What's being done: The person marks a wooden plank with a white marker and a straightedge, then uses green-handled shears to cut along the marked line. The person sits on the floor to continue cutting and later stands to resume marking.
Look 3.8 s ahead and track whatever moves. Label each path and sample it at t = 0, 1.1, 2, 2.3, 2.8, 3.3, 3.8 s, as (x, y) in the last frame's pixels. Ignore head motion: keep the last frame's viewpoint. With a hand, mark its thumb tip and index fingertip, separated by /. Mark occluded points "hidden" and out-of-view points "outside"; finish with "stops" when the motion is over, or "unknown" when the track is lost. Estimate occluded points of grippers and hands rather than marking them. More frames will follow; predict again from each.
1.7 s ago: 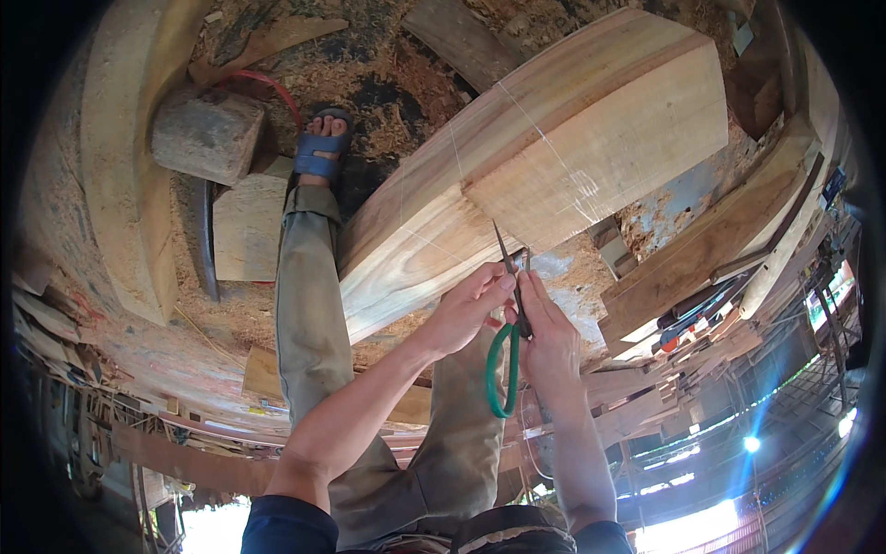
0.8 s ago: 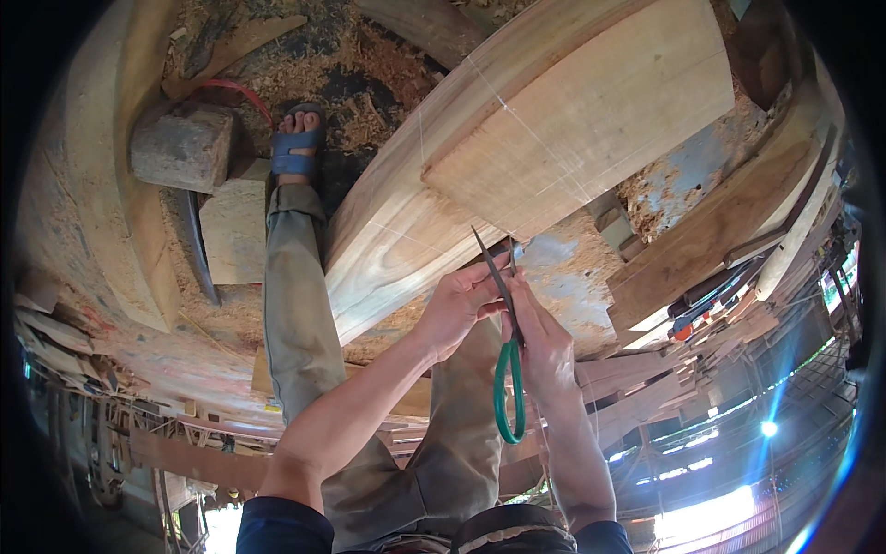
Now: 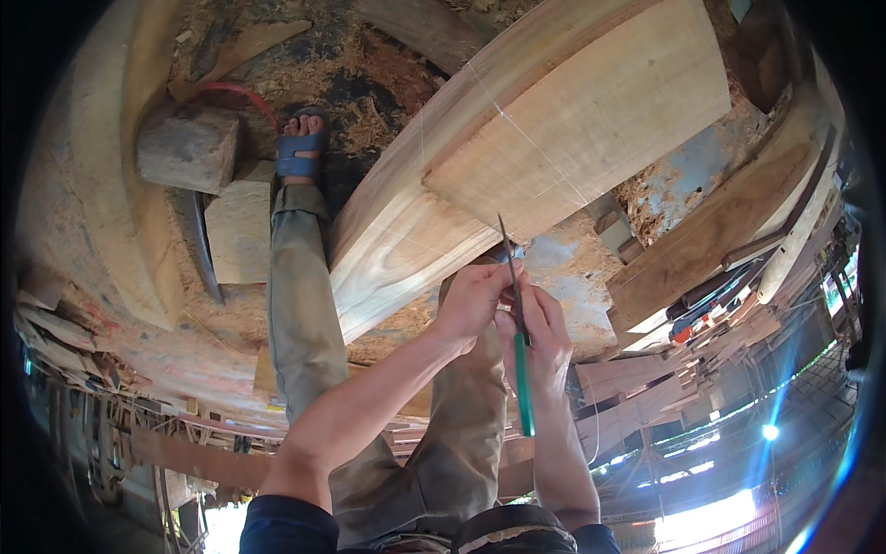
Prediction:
green-handled shears: (519, 307) (530, 310) (537, 305) (548, 292) (554, 281) (553, 280) (552, 291)
left hand: (516, 260)/(524, 285) (523, 261)/(532, 285) (525, 254)/(530, 280) (524, 249)/(522, 289) (539, 246)/(551, 281) (536, 250)/(558, 279) (530, 249)/(536, 271)
right hand: (498, 319)/(525, 276) (639, 417)/(659, 342) (526, 325)/(548, 292) (532, 291)/(527, 283) (544, 269)/(532, 271) (545, 264)/(537, 268) (543, 282)/(536, 270)

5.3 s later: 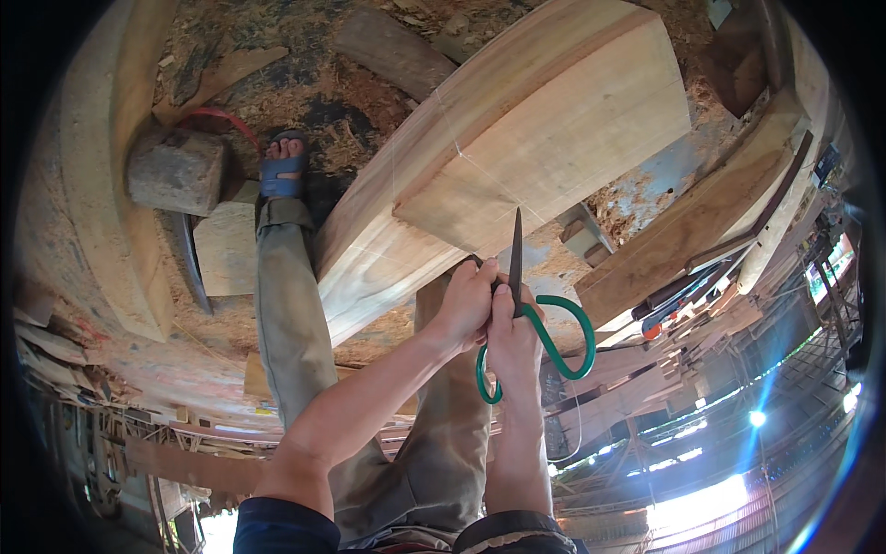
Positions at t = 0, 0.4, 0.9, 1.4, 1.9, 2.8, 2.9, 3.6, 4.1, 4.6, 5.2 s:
green-handled shears: (512, 296) (514, 294) (512, 294) (511, 293) (491, 288) (447, 296) (446, 293) (442, 282) (449, 311) (458, 310) (444, 302)
left hand: (491, 261)/(503, 282) (492, 260)/(502, 281) (491, 259)/(504, 281) (491, 259)/(507, 285) (473, 255)/(494, 279) (433, 280)/(459, 303) (430, 277)/(454, 301) (424, 267)/(458, 277) (435, 302)/(455, 284) (451, 317)/(465, 302) (422, 294)/(451, 281)
right hand: (503, 287)/(494, 283) (504, 286)/(495, 281) (502, 285)/(493, 280) (501, 284)/(492, 281) (471, 285)/(483, 277) (451, 309)/(466, 297) (448, 309)/(464, 297) (436, 300)/(457, 279) (441, 311)/(458, 285) (468, 322)/(462, 285) (443, 308)/(457, 290)

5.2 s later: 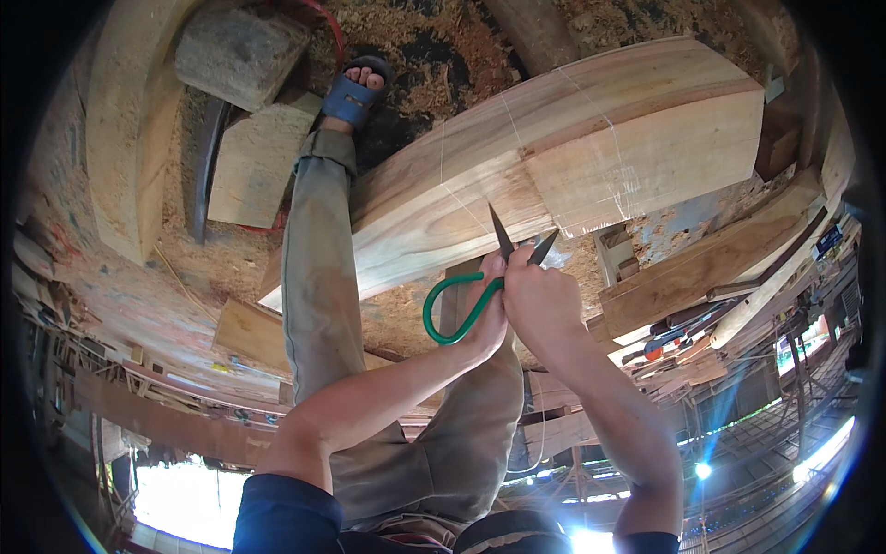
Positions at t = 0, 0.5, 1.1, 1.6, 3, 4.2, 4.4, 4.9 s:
green-handled shears: (514, 273) (521, 257) (551, 263) (607, 268) (602, 285) (629, 378) (624, 371) (632, 356)
thick notched wooden plank: (512, 169) (512, 169) (512, 169) (512, 169) (512, 169) (495, 127) (493, 123) (493, 131)
left hand: (498, 258)/(523, 253) (497, 253)/(523, 251) (525, 272)/(538, 261) (562, 251)/(559, 246) (566, 260)/(565, 251) (574, 154)/(557, 82) (587, 140)/(551, 62) (573, 140)/(545, 59)
right hand: (511, 279)/(528, 264) (511, 271)/(531, 259) (536, 278)/(553, 251) (596, 251)/(591, 243) (589, 267)/(584, 252) (606, 368)/(601, 371) (612, 356)/(608, 358) (614, 344)/(612, 345)

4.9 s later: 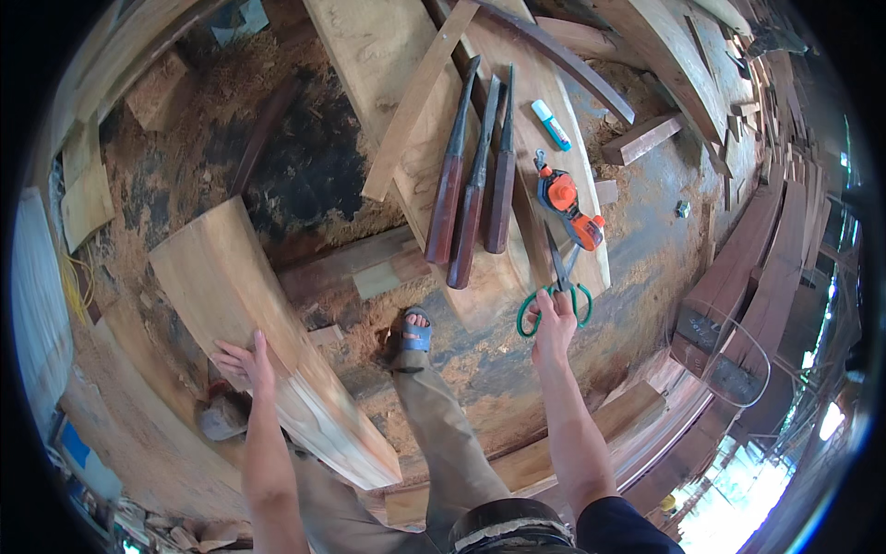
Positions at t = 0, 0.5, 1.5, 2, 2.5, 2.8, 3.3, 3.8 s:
green-handled shears: (562, 283) (515, 248) (515, 248) (515, 248) hidden hidden hidden hidden
turquoise white-ink marker pen: (554, 129) (554, 129) (408, 368) (361, 352) (319, 316) (321, 323) stops
white marker cap: (541, 109) (541, 109) (404, 376) (386, 383) (327, 445) (322, 446) stops
thick notched wooden plank: (271, 353) (273, 358) (300, 362) stops
left hand: (256, 331)/(215, 344) (263, 334)/(220, 345) (364, 441)/(368, 432) (340, 441)/(354, 434) (319, 449)/(320, 445) stops
right hand: (542, 293)/(542, 297) (578, 205)/(586, 196) (372, 431)/(354, 426) (299, 415)/(312, 411) (293, 404)/(280, 401) (301, 396)/(291, 401) stops

